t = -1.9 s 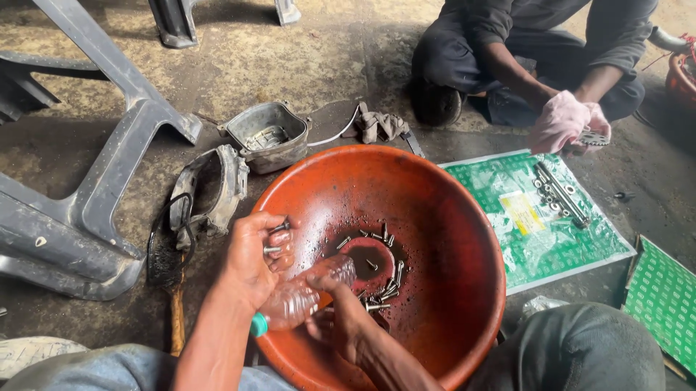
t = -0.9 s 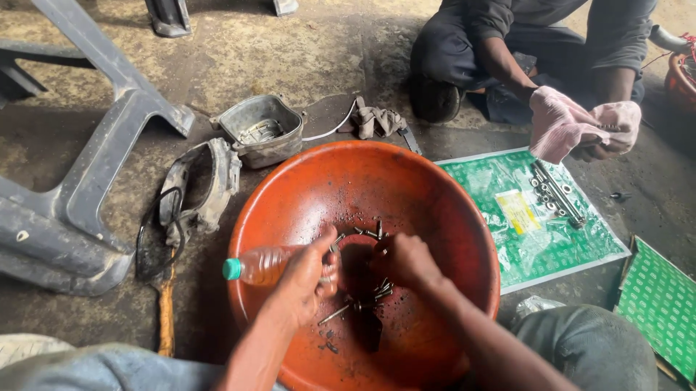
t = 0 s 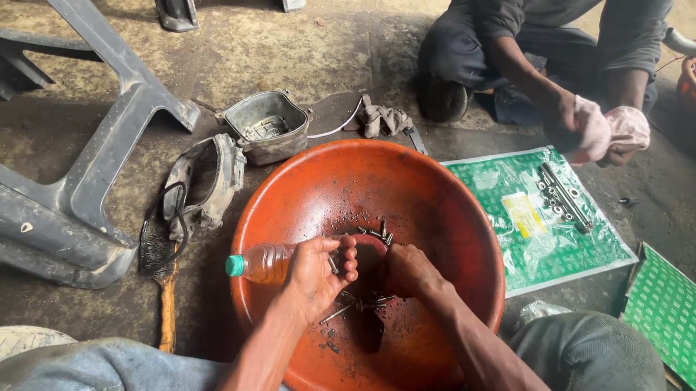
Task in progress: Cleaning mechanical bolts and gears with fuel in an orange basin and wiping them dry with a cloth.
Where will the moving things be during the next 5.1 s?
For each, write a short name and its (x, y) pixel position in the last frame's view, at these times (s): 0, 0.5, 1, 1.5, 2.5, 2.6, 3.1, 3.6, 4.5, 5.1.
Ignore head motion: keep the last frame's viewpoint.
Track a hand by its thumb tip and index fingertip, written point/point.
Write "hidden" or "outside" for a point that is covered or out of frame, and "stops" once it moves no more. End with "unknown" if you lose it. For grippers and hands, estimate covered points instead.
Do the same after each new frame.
handful of small metal bolts: (334, 264) (338, 261) (341, 258) (351, 278) (350, 276) (351, 278) (348, 281) (339, 261) (338, 263) (349, 268)
left hand: (335, 241)/(349, 243) (315, 214)/(360, 240) (307, 212)/(353, 235) (349, 240)/(368, 250) (359, 252)/(367, 260) (362, 252)/(368, 263) (355, 253)/(365, 264) (343, 231)/(349, 250) (340, 230)/(349, 244) (357, 237)/(371, 244)
right hand: (386, 280)/(388, 277) (383, 278)/(379, 275) (378, 280)/(381, 275) (382, 259)/(380, 245) (393, 221)/(388, 217) (382, 221)/(377, 213) (376, 240)/(372, 234) (392, 267)/(388, 255) (368, 293)/(366, 282) (385, 259)/(378, 244)

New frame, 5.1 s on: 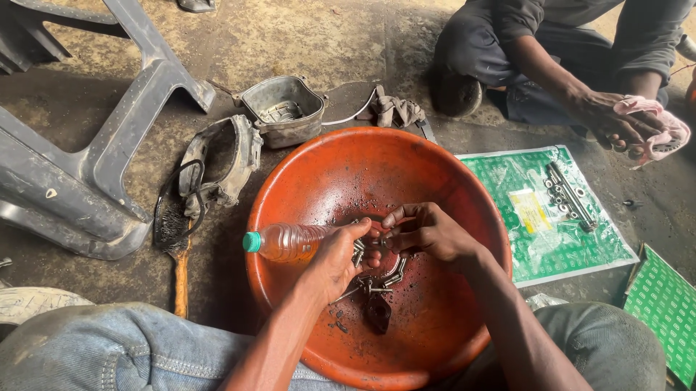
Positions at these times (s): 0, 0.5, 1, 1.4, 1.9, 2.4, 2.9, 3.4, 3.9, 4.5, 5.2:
handful of small metal bolts: (359, 252) (346, 240) (345, 241) (347, 241) (352, 236) (341, 234) (342, 236) (346, 239) (339, 238) (336, 237) (320, 224)
left hand: (368, 223)/(381, 230) (351, 213)/(358, 225) (353, 211)/(357, 225) (353, 212)/(360, 226) (353, 213)/(363, 227) (337, 199)/(352, 219) (340, 200)/(351, 220) (348, 207)/(359, 224) (338, 201)/(345, 223) (336, 200)/(343, 222) (317, 187)/(324, 207)
right hand: (394, 245)/(388, 230) (369, 301)/(371, 289) (380, 271)/(391, 267) (370, 277)/(387, 274) (393, 234)/(392, 226) (375, 278)/(374, 290) (378, 279)/(387, 284) (398, 249)/(397, 237) (358, 279)/(375, 281) (408, 281)/(399, 282) (397, 276)/(410, 267)

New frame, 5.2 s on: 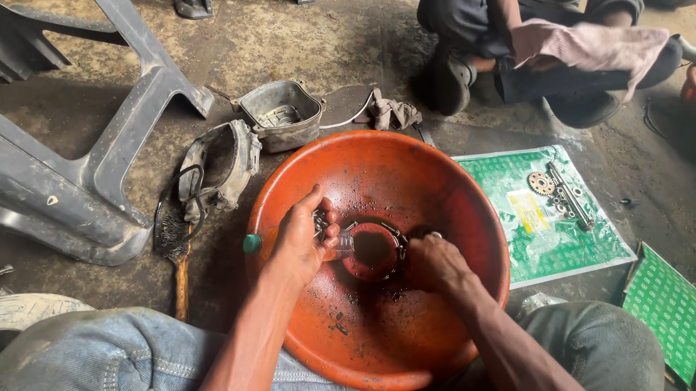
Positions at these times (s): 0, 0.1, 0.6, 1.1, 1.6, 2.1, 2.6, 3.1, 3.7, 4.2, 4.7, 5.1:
plastic fuel bottle with green cap: (304, 244) (304, 244) (304, 244) (293, 237) (411, 188) (425, 65) (421, 110) (427, 113) (431, 105) stops
handful of small metal bolts: (321, 224) (323, 223) hidden hidden hidden hidden hidden hidden hidden (299, 247) (296, 242) (294, 237)
left hand: (317, 187)/(325, 207) (320, 188)/(327, 208) (359, 249)/(350, 274) (345, 249)/(323, 276) (337, 249)/(319, 272) (344, 241)/(332, 264) (343, 231)/(333, 255) (339, 234)/(331, 257) (332, 240)/(319, 265) (315, 216)/(306, 242) (303, 210)/(303, 231) (293, 207)/(304, 222)
right hand: (399, 274)/(411, 265) (409, 260)/(399, 254) (379, 240)/(377, 229) (313, 280)/(307, 232) (407, 219)/(398, 179) (414, 90)/(427, 62) (420, 121)/(444, 102) (429, 133)/(443, 121) (417, 194)/(419, 174) (381, 236)/(377, 222) (362, 232)/(360, 230) (399, 243)/(404, 241)

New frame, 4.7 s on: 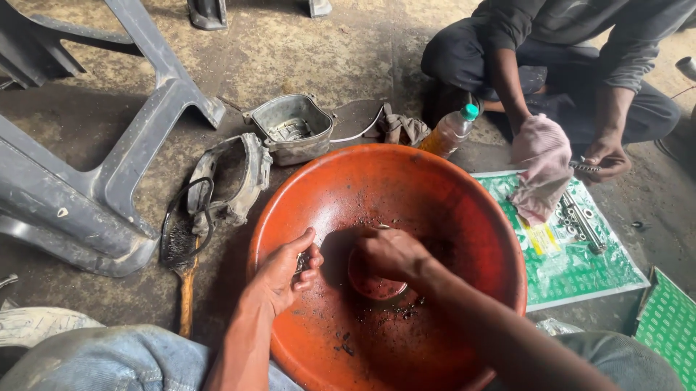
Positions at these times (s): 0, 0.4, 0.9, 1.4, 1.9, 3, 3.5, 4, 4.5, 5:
handful of small metal bolts: (302, 263) (301, 257) (304, 253) (320, 261) (311, 250) (327, 258) (311, 250) (308, 249) (350, 264) hidden
left hand: (311, 230)/(310, 252) (300, 226)/(311, 242) (301, 222)/(313, 237) (324, 241)/(342, 246) (313, 222)/(314, 240) (333, 232)/(346, 232) (313, 215)/(313, 237) (303, 221)/(314, 232) (361, 236)/(377, 239) (368, 235)/(383, 230)
right hand: (369, 253)/(366, 250) (407, 266)/(412, 264) (320, 286)/(336, 287) (319, 241)/(332, 257) (352, 231)/(346, 229) (321, 243)/(336, 257) (356, 225)/(355, 222) (319, 290)/(331, 298) (352, 253)/(355, 263) (372, 239)/(368, 223)

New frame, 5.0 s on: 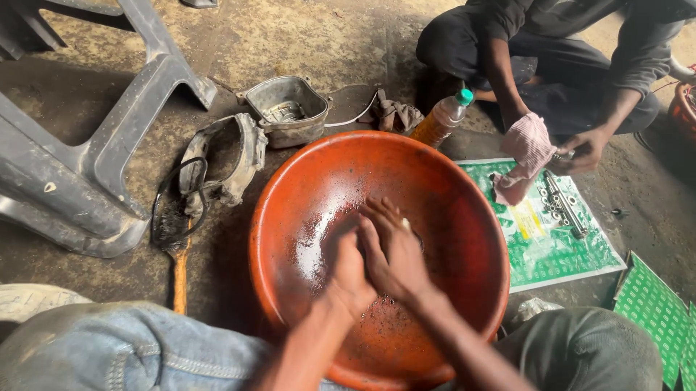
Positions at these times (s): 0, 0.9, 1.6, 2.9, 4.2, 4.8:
left hand: (361, 223)/(376, 218) (362, 219)/(353, 202) (340, 221)/(331, 212) (339, 214)/(356, 217) (358, 224)/(357, 215) (340, 203)/(358, 218)
right hand: (366, 225)/(362, 211) (380, 232)/(356, 225) (368, 228)/(342, 223) (374, 216)/(360, 204) (395, 207)/(364, 204) (378, 222)/(345, 213)

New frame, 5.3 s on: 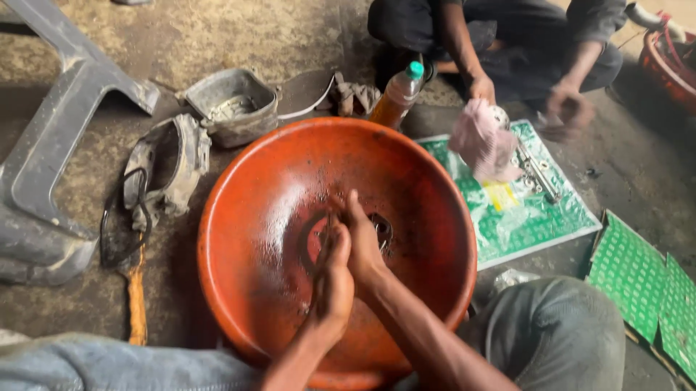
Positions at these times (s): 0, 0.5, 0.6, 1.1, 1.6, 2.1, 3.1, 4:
handful of small metal bolts: hidden hidden hidden hidden hidden (310, 256) (310, 241) (305, 242)
left hand: (311, 210)/(330, 214) (300, 199)/(302, 185) (331, 227)/(330, 204) (308, 203)/(330, 209) (304, 217)/(328, 209) (302, 231)/(320, 221) (298, 217)/(325, 212) (302, 218)/(315, 215)
right hand: (350, 198)/(318, 203) (330, 207)/(303, 201) (347, 196)/(320, 194) (340, 208)/(312, 207) (333, 215)/(310, 208) (312, 207)/(309, 199) (356, 202)/(353, 192) (349, 223)/(345, 207)

